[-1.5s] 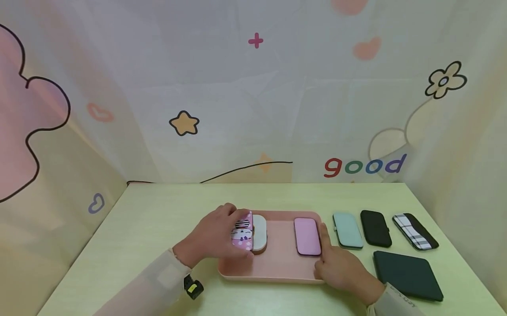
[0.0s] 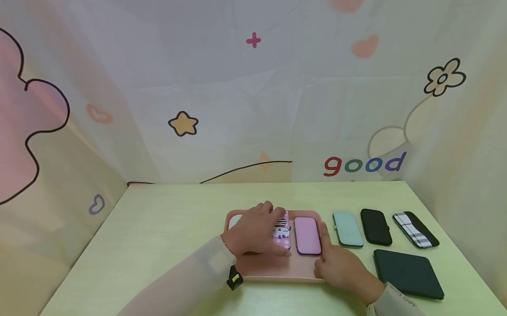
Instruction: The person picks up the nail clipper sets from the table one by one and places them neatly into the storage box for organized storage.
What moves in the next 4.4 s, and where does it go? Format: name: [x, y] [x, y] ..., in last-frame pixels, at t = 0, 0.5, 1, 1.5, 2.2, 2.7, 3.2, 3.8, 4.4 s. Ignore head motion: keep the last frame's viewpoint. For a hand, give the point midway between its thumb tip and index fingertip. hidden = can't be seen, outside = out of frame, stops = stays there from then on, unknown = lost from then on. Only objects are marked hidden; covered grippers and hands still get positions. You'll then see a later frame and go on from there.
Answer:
left hand: [286, 228] [289, 230] [292, 231] [294, 232] [287, 240] [287, 236] [286, 235] [279, 230] [263, 219]

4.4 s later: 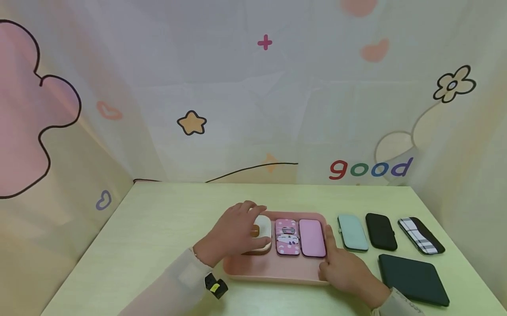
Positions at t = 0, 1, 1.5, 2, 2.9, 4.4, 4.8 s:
left hand: [268, 219] [264, 221] [266, 224] [267, 225] [252, 224] [236, 232] [236, 233]

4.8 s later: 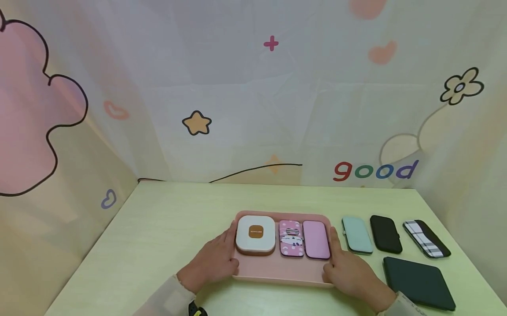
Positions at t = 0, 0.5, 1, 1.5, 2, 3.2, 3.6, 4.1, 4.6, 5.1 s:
mint green nail clipper case: [357, 235] [357, 235] [357, 235] [357, 235] [357, 235] [353, 233] [354, 234] [354, 234] [352, 230] [344, 226]
right hand: [325, 240] [325, 240] [324, 241] [325, 238] [338, 228] [341, 230] [340, 230] [340, 231] [337, 228] [329, 223]

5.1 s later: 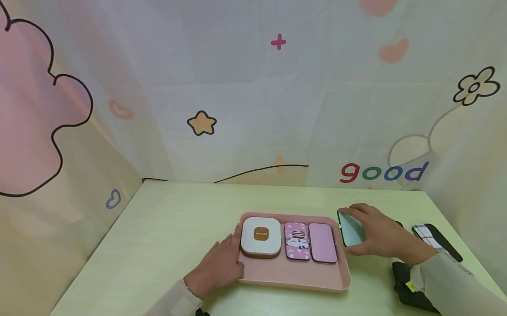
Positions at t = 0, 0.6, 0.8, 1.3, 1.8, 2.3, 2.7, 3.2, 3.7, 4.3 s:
mint green nail clipper case: [352, 230] [333, 233] [328, 236] [323, 240] stops
right hand: [336, 226] [320, 230] [315, 233] [309, 236] [308, 236] [310, 236] [310, 237] [311, 236] [311, 237] [319, 238]

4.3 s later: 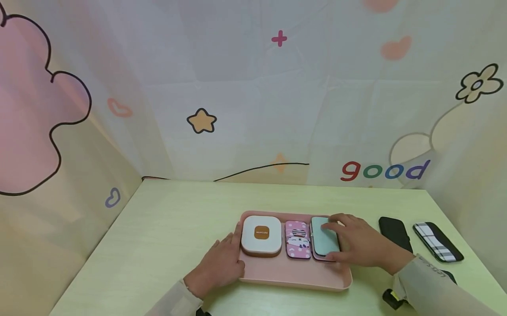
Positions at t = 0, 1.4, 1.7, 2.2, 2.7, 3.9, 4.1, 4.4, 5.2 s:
small black nail clipper case: [395, 234] [391, 234] [391, 234] [390, 235] [389, 236] [368, 233] [364, 231] [356, 232] [341, 232]
right hand: [320, 237] [376, 230] [376, 231] [374, 233] [373, 233] [353, 231] [349, 229] [342, 229] [328, 230]

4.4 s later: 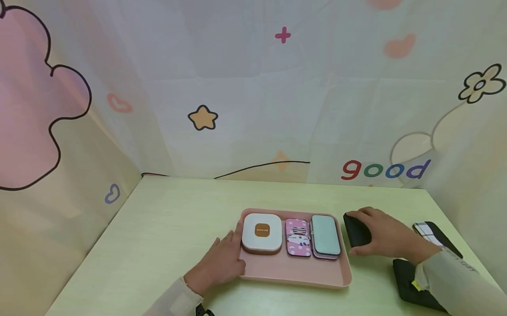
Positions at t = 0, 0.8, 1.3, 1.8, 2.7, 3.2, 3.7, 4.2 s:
small black nail clipper case: [357, 231] [342, 231] [332, 224] [318, 226] [298, 232] stops
right hand: [343, 228] [328, 228] [318, 223] [305, 223] [288, 228] [285, 230] [286, 229] [291, 234]

